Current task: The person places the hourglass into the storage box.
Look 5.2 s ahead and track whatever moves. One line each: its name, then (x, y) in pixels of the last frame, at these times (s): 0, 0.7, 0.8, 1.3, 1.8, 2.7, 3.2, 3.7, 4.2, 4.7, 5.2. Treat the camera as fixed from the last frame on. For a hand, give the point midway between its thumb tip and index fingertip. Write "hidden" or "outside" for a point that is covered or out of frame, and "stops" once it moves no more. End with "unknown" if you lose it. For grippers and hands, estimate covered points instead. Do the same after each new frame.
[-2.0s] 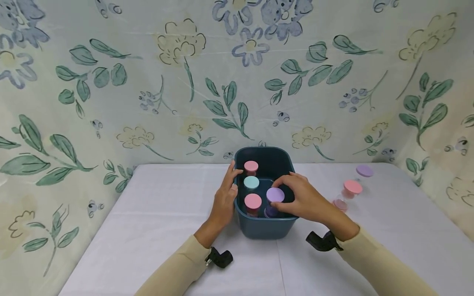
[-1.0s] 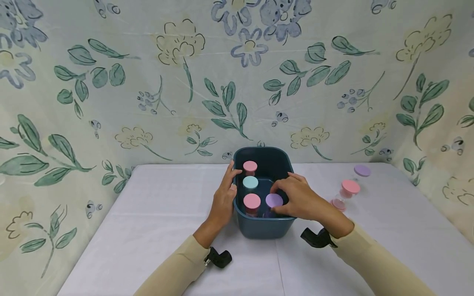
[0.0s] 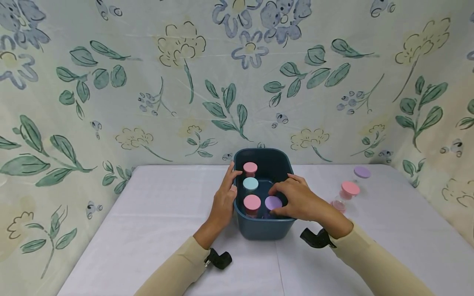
right hand: (274, 205) (273, 201) (274, 201) (277, 195) (291, 190) (321, 181) (340, 176) (347, 176) (352, 178) (350, 184) (353, 187)

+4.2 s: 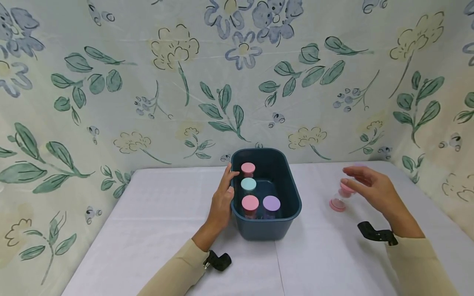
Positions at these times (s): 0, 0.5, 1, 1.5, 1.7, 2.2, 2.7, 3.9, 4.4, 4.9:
pink hourglass: (343, 196) (342, 195) (342, 196) (342, 196) (342, 196) (341, 194) (334, 186) (318, 177) (319, 168) (306, 161)
right hand: (350, 176) (348, 182) (351, 185) (350, 187) (350, 187) (348, 185) (341, 180) (324, 168) (322, 159) (312, 153)

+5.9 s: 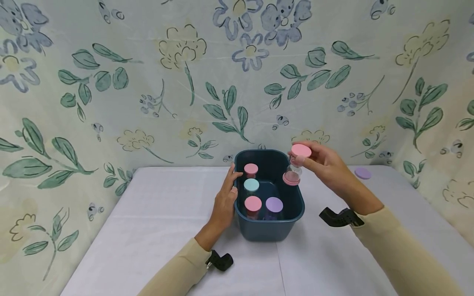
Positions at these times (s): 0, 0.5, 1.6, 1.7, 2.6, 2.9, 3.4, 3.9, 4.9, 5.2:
pink hourglass: (296, 164) (290, 167) (284, 175) (283, 175) (276, 184) (276, 186) (276, 188) (274, 190) stops
right hand: (299, 153) (293, 156) (286, 166) (286, 167) (279, 178) (278, 180) (278, 182) (276, 183) (275, 188) (276, 188)

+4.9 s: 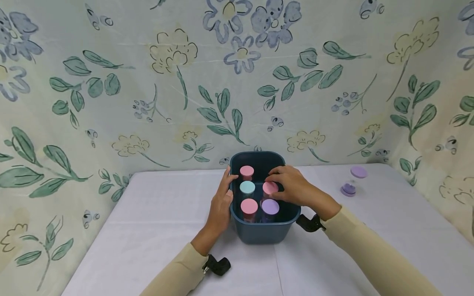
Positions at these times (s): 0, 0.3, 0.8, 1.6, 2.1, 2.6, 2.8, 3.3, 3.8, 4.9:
right hand: (271, 190) (271, 190) (272, 188) (287, 172) (311, 165) (330, 159) (336, 157) (355, 155) (363, 159) (364, 169)

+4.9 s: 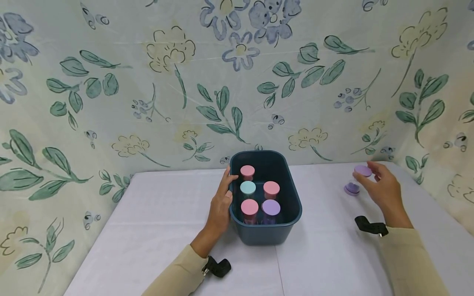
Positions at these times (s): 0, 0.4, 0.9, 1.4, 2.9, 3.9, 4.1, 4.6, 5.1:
purple hourglass: (357, 180) (357, 180) (357, 179) (358, 178) (339, 174) (318, 161) (311, 159) (302, 160) (284, 157)

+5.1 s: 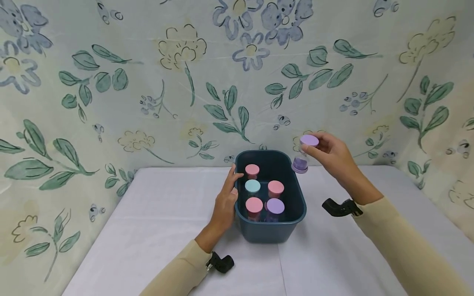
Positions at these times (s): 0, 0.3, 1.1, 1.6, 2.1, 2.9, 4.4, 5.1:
purple hourglass: (304, 153) (295, 152) (282, 153) (281, 157) (277, 162) (272, 168) (270, 177) (270, 177)
right hand: (308, 141) (299, 140) (286, 143) (284, 147) (281, 154) (275, 161) (274, 172) (275, 172)

